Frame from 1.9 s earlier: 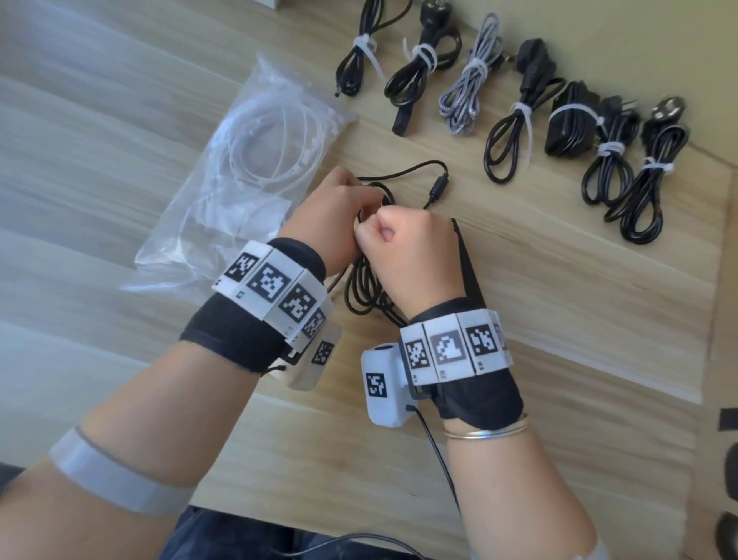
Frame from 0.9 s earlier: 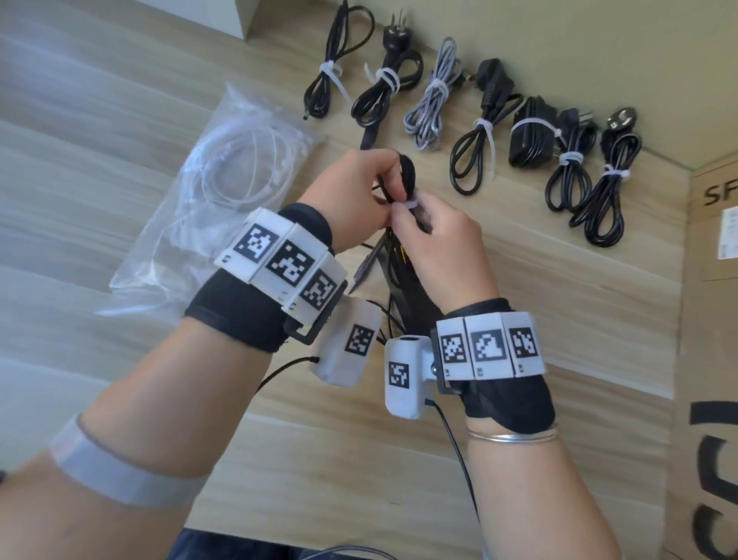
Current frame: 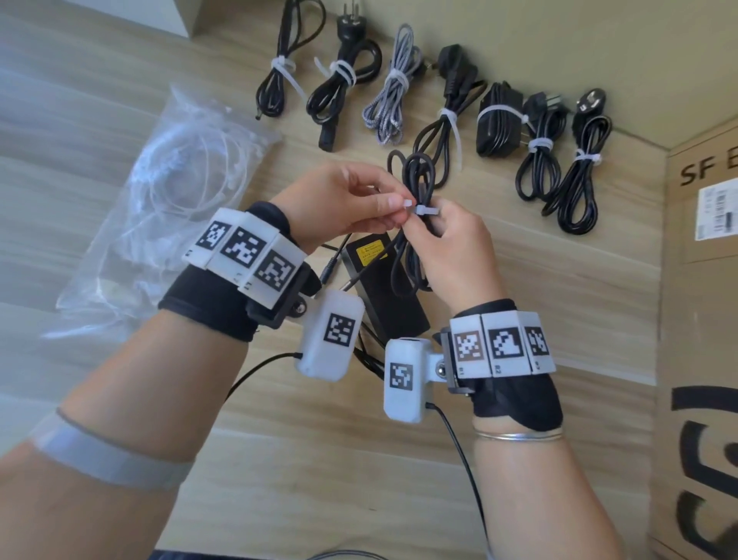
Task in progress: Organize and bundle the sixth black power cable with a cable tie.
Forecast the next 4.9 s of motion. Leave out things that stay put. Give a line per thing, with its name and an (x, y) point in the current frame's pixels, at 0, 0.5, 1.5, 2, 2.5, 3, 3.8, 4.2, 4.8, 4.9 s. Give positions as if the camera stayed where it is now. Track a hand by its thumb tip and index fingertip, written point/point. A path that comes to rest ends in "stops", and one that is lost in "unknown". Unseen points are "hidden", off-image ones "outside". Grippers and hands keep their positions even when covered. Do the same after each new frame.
coiled black cable with white tie: (417, 214) (418, 220) (431, 225) (438, 223) (429, 228) (436, 229) (442, 223) (441, 226) (524, 232) (542, 234)
left hand: (399, 203)/(412, 206) (408, 197)/(404, 198) (421, 180)/(428, 188) (422, 188)/(428, 198) (418, 206)/(425, 211) (422, 210)/(432, 205) (436, 200)/(418, 220) (440, 209)/(431, 222) (528, 221)/(514, 224) (550, 218)/(533, 224)
right hand: (397, 205)/(400, 216) (400, 218)/(401, 224) (414, 221)/(412, 230) (423, 218)/(419, 220) (418, 228)/(414, 220) (416, 224)/(416, 225) (421, 216)/(434, 228) (426, 221)/(426, 208) (508, 229)/(507, 221) (528, 228)/(531, 226)

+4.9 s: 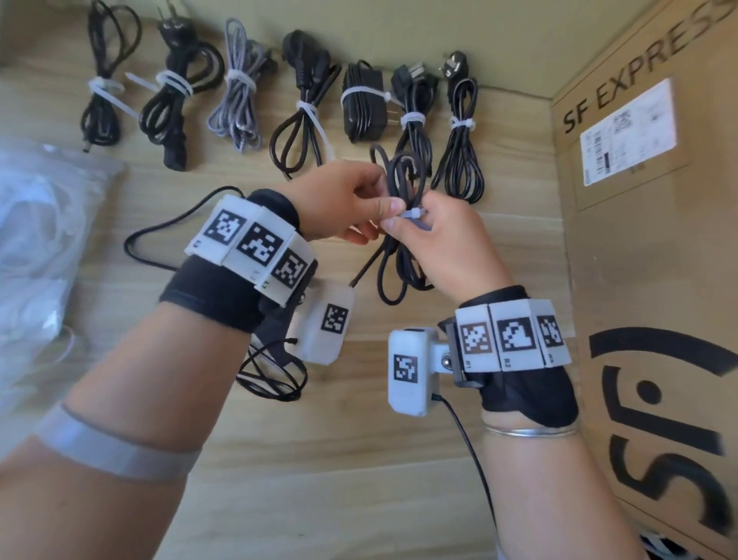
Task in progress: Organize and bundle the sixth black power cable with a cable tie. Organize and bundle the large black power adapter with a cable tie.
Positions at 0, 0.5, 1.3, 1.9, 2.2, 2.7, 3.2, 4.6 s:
coiled black cable with white tie: (408, 216) (529, 167) (494, 133) (497, 133) (500, 123) (482, 147) stops
large black power adapter with cord: (268, 337) (268, 337) (268, 337) (268, 337) (268, 337) (268, 337) (268, 337) (311, 304)
left hand: (405, 199)/(389, 210) (542, 155)/(533, 165) (493, 122)/(500, 122) (494, 116)/(506, 116) (490, 116)/(501, 119) (420, 139)/(434, 145) (278, 195)/(301, 198) (222, 225)/(227, 225)
right hand: (382, 215)/(386, 212) (529, 157)/(504, 131) (496, 138)/(515, 98) (487, 133)/(501, 104) (495, 130)/(498, 96) (420, 145)/(410, 124) (295, 220)/(299, 175) (295, 279)/(334, 235)

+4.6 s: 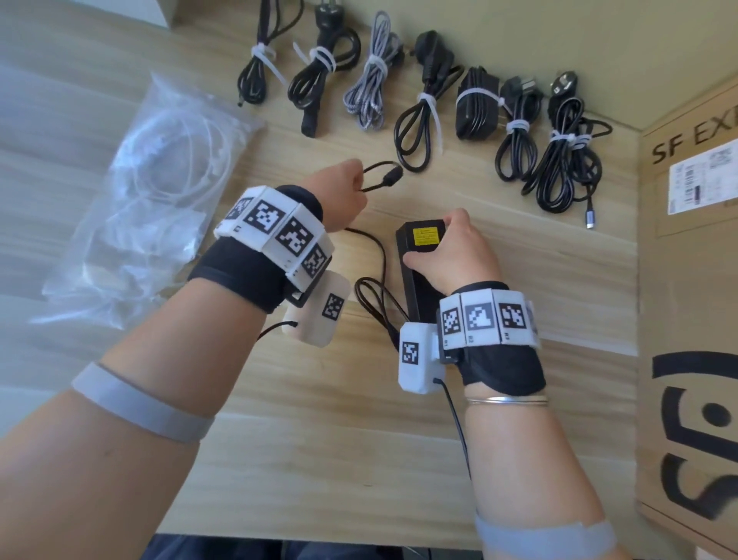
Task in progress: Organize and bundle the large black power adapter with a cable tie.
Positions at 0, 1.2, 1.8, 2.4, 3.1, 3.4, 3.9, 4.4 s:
large black power adapter with cord: (423, 271) (404, 279) (402, 275) (399, 277) (340, 169) (360, 168) (394, 274) (390, 272)
left hand: (358, 187)/(362, 188) (352, 162)/(316, 180) (361, 142)/(336, 154) (313, 112)/(315, 141) (359, 125)/(359, 152) (370, 171)/(363, 162) (334, 218)/(347, 225) (349, 154)/(353, 210)
right hand: (404, 249)/(441, 217) (368, 231)/(357, 230) (355, 201)/(344, 203) (340, 214)/(338, 217) (318, 190)/(321, 143) (354, 165)/(338, 160) (355, 200)/(340, 199) (371, 207)/(357, 219)

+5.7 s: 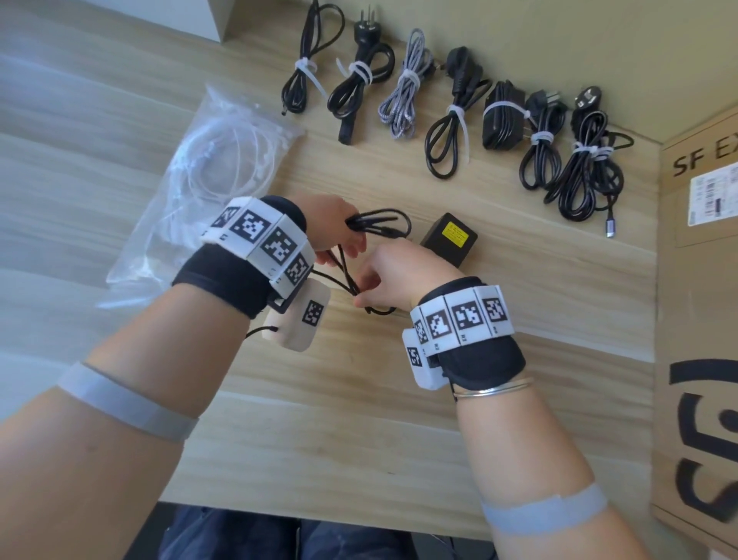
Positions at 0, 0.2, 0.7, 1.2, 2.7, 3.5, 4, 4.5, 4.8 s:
large black power adapter with cord: (441, 248) (444, 248) (454, 242) (458, 248) (385, 235) (243, 216) (252, 238) (297, 244) (356, 245)
white cable tie: hidden hidden hidden hidden hidden hidden hidden (372, 182) (371, 213)
left hand: (363, 240)/(366, 249) (357, 271)/(343, 283) (372, 289)/(353, 292) (363, 314)/(351, 299) (373, 253)/(373, 198) (258, 196)/(251, 204) (264, 222)/(259, 223) (314, 229)/(290, 216) (368, 218)/(337, 217)
right hand: (350, 298)/(361, 296) (358, 297)/(360, 298) (368, 301)/(369, 248) (373, 292)/(378, 281) (385, 195)/(376, 216) (279, 251)/(273, 265) (291, 237)/(299, 241) (391, 186)/(373, 207) (394, 209)/(371, 207)

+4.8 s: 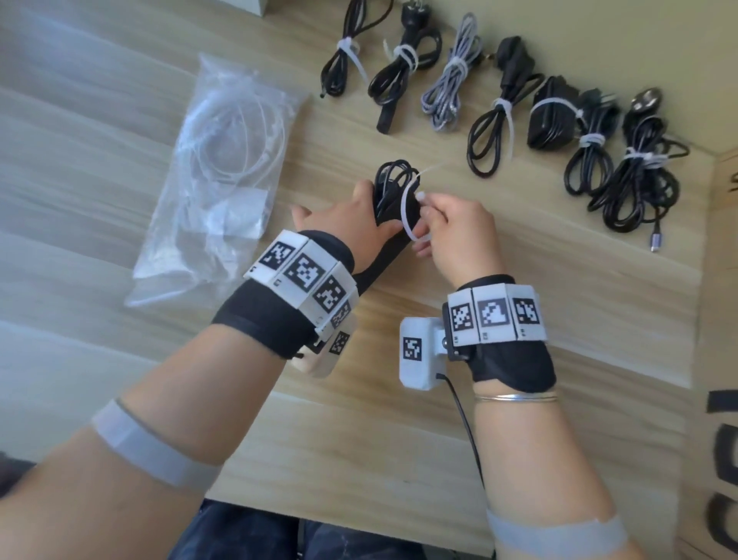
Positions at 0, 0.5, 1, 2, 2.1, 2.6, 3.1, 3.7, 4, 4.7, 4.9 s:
large black power adapter with cord: (386, 240) (425, 253) (434, 254) (435, 259) (435, 259) (436, 254) (438, 253) (439, 256) (443, 250) stops
white cable tie: (405, 208) (445, 221) (460, 269) (493, 239) (490, 236) (469, 232) (472, 218) (481, 169) (479, 177) (459, 196) (456, 203)
left hand: (402, 213)/(368, 210) (424, 212)/(417, 212) (458, 202)/(457, 217) (443, 217)/(442, 209) (446, 214)/(446, 205) (444, 200)/(449, 197) (430, 199)/(429, 182) (445, 201)/(457, 176) (449, 188)/(494, 102) (449, 177)/(461, 176) (451, 186)/(454, 201)
right hand: (430, 205)/(405, 201) (466, 211)/(444, 209) (488, 243)/(453, 260) (524, 186)/(515, 204) (520, 187)/(512, 202) (503, 175)/(492, 189) (501, 182)/(500, 191) (483, 193)/(492, 199) (477, 186)/(480, 205) (465, 197)/(457, 203) (468, 205)/(458, 213)

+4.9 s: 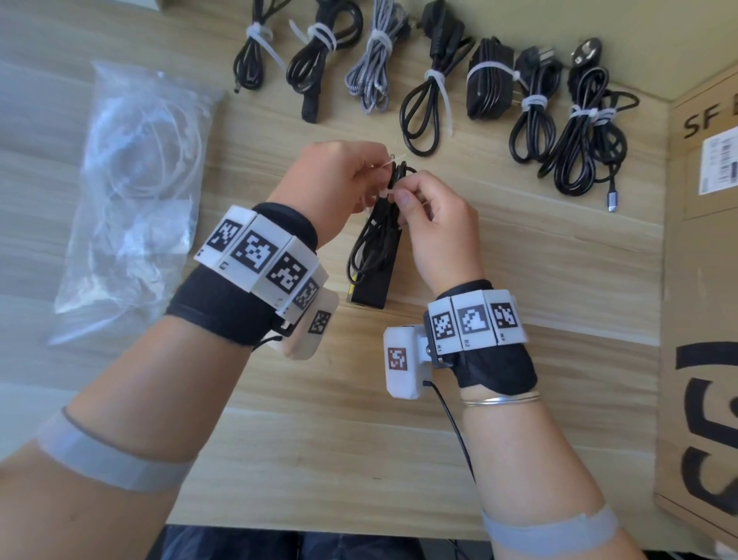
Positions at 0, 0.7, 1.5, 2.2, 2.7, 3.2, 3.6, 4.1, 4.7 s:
white cable tie: (386, 192) (402, 174) (406, 173) (404, 177) (404, 179) (399, 187) (405, 194) (408, 201) (393, 193)
left hand: (377, 175)/(384, 189) (368, 184)/(380, 190) (375, 186)/(380, 194) (380, 186)/(379, 195) (382, 183)/(391, 187) (398, 190)/(398, 179) (404, 191)/(397, 185) (391, 198)/(393, 192) (399, 206)/(393, 196)
right hand: (400, 191)/(391, 201) (421, 187)/(409, 187) (423, 188)/(409, 191) (418, 178)/(405, 172) (414, 176)/(405, 180) (405, 171)/(399, 189) (423, 178)/(418, 196) (455, 178)/(447, 191) (395, 181)/(446, 217)

